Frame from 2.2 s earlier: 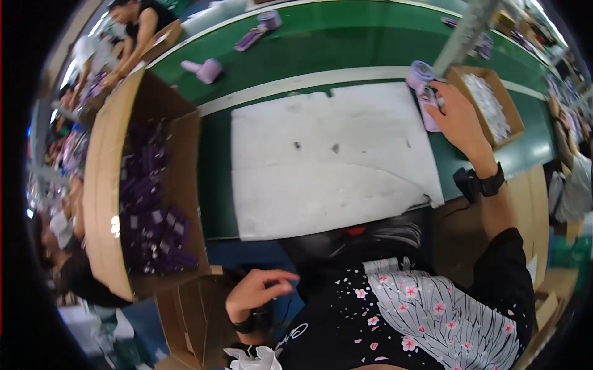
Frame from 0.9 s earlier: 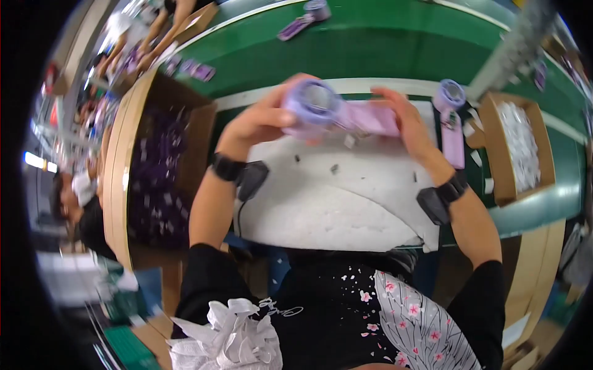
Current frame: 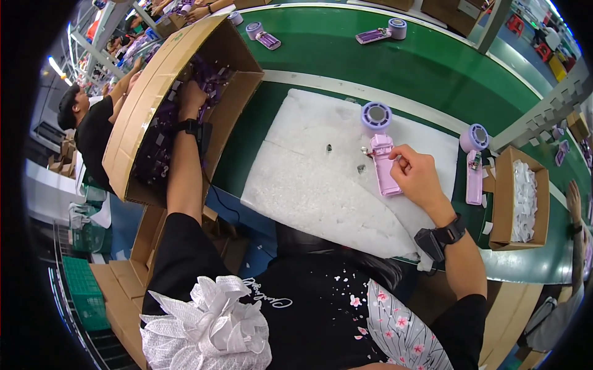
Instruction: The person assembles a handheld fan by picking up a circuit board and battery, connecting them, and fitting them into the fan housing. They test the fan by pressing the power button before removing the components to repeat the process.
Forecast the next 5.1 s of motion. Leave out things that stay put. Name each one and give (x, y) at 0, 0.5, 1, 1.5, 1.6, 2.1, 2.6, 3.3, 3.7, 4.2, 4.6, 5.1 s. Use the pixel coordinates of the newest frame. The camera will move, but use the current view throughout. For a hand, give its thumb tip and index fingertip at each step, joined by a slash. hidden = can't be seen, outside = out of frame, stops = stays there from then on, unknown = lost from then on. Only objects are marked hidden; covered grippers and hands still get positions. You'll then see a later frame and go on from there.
lilac handheld fan with open pink handle: (381, 146) (384, 146) (393, 145) stops
purple battery pack with wires: hidden (224, 70) (416, 154) (410, 152) (411, 156) (414, 176) (406, 180) (410, 168) (405, 170) (404, 175) stops
small green circuit board: (367, 151) (367, 151) (371, 148) (375, 144) (376, 146) (392, 160) (385, 162) (371, 152) (371, 153) (371, 147) stops
left hand: (204, 95)/(195, 85) (235, 81)/(226, 61) (364, 148)/(376, 122) (376, 162)/(381, 141) (375, 161)/(380, 145) (385, 168)/(395, 158) (375, 168)/(393, 166) (370, 161)/(377, 157) (375, 149)/(379, 150) (372, 156)/(376, 155) (364, 161)/(376, 146) (364, 160)/(372, 140)
right hand: (392, 164)/(391, 156) (395, 155)/(395, 153) (411, 137)/(400, 132) (396, 152)/(406, 143) (398, 155)/(406, 145) (400, 172)/(406, 162) (397, 177)/(401, 150) (389, 163)/(397, 148) (389, 161)/(390, 148) (383, 165)/(386, 158) stops

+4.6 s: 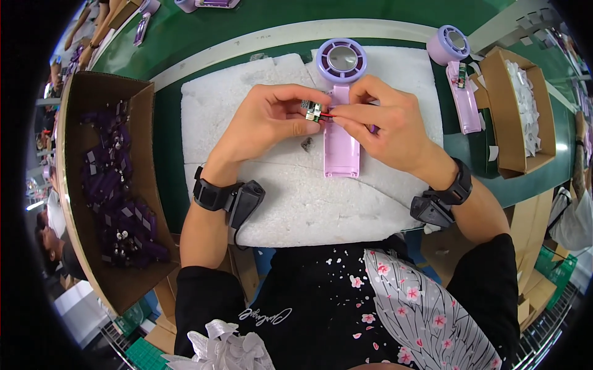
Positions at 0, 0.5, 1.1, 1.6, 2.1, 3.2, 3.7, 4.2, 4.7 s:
purple battery pack with wires: (372, 126) (374, 127) (373, 127) (370, 127) (370, 124) (377, 119) (386, 120) (386, 124) (388, 120)
small green circuit board: (314, 111) (315, 107) (318, 106) (334, 107) (341, 106) (348, 104) (351, 111) stops
left hand: (316, 130)/(324, 104) (317, 128)/(315, 99) (318, 127)/(318, 98) (316, 126)/(334, 96) (321, 119)/(331, 98) (326, 117)/(334, 101) (332, 126)/(344, 97) (334, 124)/(347, 97) (334, 113)/(349, 96)
right hand: (343, 123)/(338, 113) (344, 124)/(338, 113) (343, 126)/(343, 120) (340, 121)/(339, 98) (344, 119)/(340, 93) (346, 115)/(349, 91) (360, 114)/(361, 97) (365, 118)/(365, 102) (364, 113)/(366, 98)

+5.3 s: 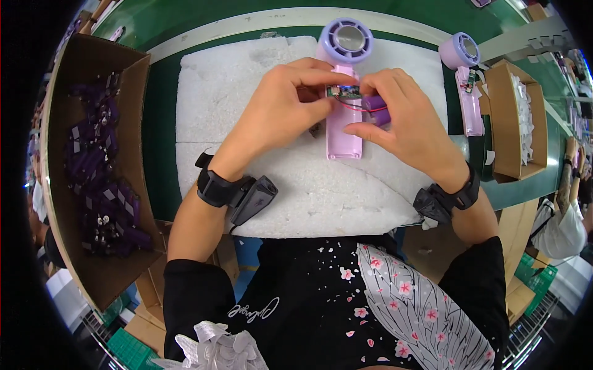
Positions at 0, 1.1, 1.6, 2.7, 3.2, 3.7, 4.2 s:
lilac handheld fan with open pink handle: (345, 88) (339, 83) (343, 81) (341, 76) (342, 77) stops
purple battery pack with wires: (376, 109) (374, 109) (378, 108) (382, 102) (382, 102) (384, 107) (388, 129)
small green circuit board: (345, 92) (337, 90) (346, 86) (343, 78) (347, 81) (345, 83) (343, 86)
white adhesive backing paper: hidden (383, 104) (390, 102) (461, 79) (507, 79) hidden hidden
left hand: (326, 105)/(350, 85) (322, 101)/(341, 82) (329, 96)/(350, 78) (332, 90)/(350, 71) (332, 92)/(352, 73) (329, 92)/(350, 73) (333, 101)/(345, 75)
right hand: (350, 119)/(370, 96) (387, 121)/(390, 115) (394, 113)/(395, 108) (453, 86)/(459, 81) (509, 83)/(513, 82) (379, 120)/(376, 96) (402, 165)/(364, 91)

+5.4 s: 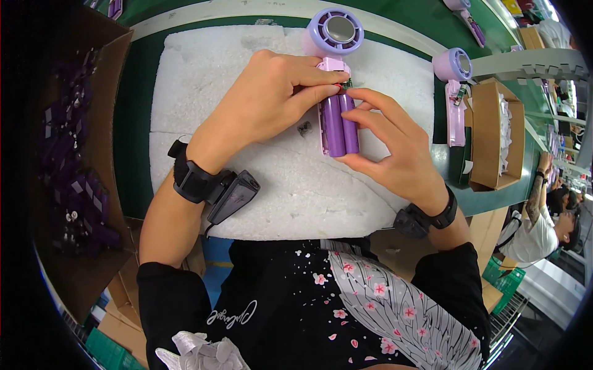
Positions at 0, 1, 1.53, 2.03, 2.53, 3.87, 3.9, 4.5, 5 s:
lilac handheld fan with open pink handle: (335, 81) (336, 92) (339, 99) outside stops
lilac handheld fan with open pink handle: (454, 94) (454, 94) (454, 94) (458, 98) (428, 74) (358, 106) stops
purple battery pack with wires: (339, 124) (353, 135) (361, 129) outside stops
purple battery pack with wires: hidden hidden hidden hidden hidden (376, 116) (376, 113) (375, 99) (415, 107)
small green circuit board: (341, 83) (344, 99) (352, 95) hidden hidden hidden hidden hidden hidden
small green circuit board: (460, 94) (460, 94) (460, 94) hidden hidden hidden hidden (337, 84) (393, 79)
left hand: (327, 87)/(340, 73) (341, 120)/(355, 85) (347, 112)/(363, 81) (312, 44)/(315, 30) (301, 27)/(303, 21) (350, 81)/(353, 69) (360, 83)/(360, 66) (329, 104)/(324, 81) (376, 106)/(370, 86)
right hand: (344, 153)/(347, 115) (353, 116)/(355, 101) (359, 141)/(358, 106) (462, 85)/(487, 62) (421, 59)/(435, 22) (346, 103)/(376, 69) (346, 104)/(372, 72) (350, 98)/(358, 78) (392, 97)/(392, 70)

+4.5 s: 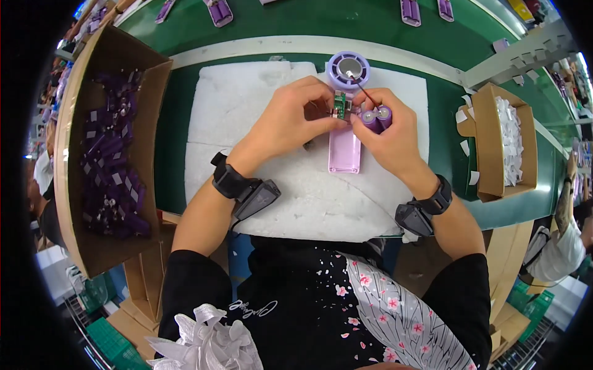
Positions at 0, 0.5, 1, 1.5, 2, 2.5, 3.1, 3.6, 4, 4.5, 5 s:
lilac handheld fan with open pink handle: (346, 109) (346, 109) (346, 109) (346, 109) (346, 109) (346, 109) (341, 107) (341, 107) (340, 107) (343, 108) (333, 103)
purple battery pack with wires: (376, 117) (415, 122) (412, 123) (387, 125) (388, 118) (391, 111) (385, 118) (382, 125) (380, 122) (391, 109) (392, 121)
small green circuit board: (341, 106) (371, 103) (360, 109) (344, 111) (344, 105) (347, 106) (343, 113) (340, 114) (339, 110) (346, 115) (335, 106)
left hand: (337, 125)/(331, 106) (376, 123)/(371, 106) (363, 125)/(360, 107) (347, 123)/(344, 110) (343, 121)/(335, 116) (347, 124)/(338, 122) (339, 132)/(339, 113) (337, 131)/(346, 105) (341, 125)/(349, 102) (338, 120)/(355, 105) (335, 116)/(347, 102)
right hand: (354, 118)/(360, 100) (394, 116)/(390, 90) (384, 118)/(389, 106) (365, 121)/(367, 104) (361, 116)/(368, 104) (365, 108)/(370, 101) (362, 120)/(364, 106) (360, 123)/(360, 109) (360, 120)/(361, 106) (364, 109)/(372, 103) (369, 112)/(371, 112)

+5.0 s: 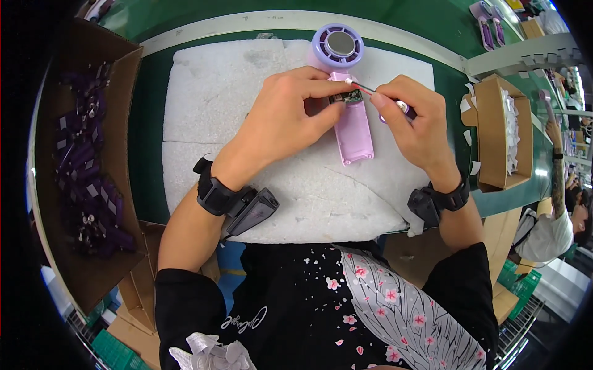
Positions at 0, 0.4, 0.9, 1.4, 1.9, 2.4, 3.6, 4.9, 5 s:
lilac handheld fan with open pink handle: (346, 93) (341, 94) (338, 99) (336, 97) (336, 97) hidden (335, 101) (299, 79) (301, 79)
purple battery pack with wires: (400, 110) (373, 126) (368, 131) (365, 140) (362, 139) (354, 139) (366, 119) (332, 113) (330, 115)
small green circuit board: (347, 97) (347, 98) (339, 104) (334, 103) (335, 101) hidden (337, 105) (293, 83) (294, 83)
left hand: (337, 103)/(349, 87) (337, 96)/(341, 88) (332, 101)/(340, 93) (322, 116)/(341, 91) (321, 113)/(339, 88) unknown
right hand: (376, 99)/(377, 99) (353, 114)/(353, 111) (347, 116)/(347, 110) (348, 128)/(350, 125) (347, 126)/(352, 127) (339, 128)/(344, 130) (340, 116)/(351, 88) (331, 121)/(348, 108) (334, 124)/(349, 116)

